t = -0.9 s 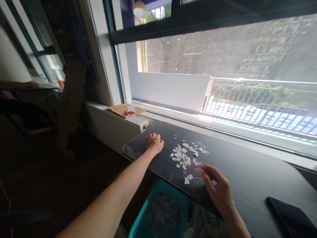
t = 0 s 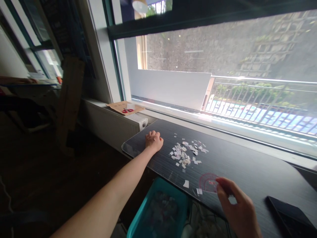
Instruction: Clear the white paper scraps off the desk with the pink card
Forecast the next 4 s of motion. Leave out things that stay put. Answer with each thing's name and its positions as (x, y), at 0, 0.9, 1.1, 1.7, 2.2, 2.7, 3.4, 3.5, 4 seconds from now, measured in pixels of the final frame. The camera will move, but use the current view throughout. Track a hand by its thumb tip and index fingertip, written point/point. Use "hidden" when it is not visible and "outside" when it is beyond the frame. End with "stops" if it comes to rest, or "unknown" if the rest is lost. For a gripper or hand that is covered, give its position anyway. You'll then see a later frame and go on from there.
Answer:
pink translucent protractor card: (209, 183) (199, 180) (197, 179) (230, 210) (233, 210) (219, 173) stops
white paper scrap: (186, 184) (186, 184) (186, 184) (218, 207) hidden hidden hidden hidden hidden
teal plastic bin: (160, 210) (160, 210) (160, 210) (160, 210) (160, 210) (160, 210) (161, 215) (161, 217) (164, 197)
pale bin with black line pattern: (204, 223) (204, 223) (204, 223) (204, 223) (204, 223) (204, 223) outside outside outside
left hand: (162, 138)/(159, 136) (162, 138)/(159, 136) (162, 138)/(159, 136) (162, 138)/(159, 136) (162, 138)/(159, 137) (163, 140)/(161, 139) outside outside outside

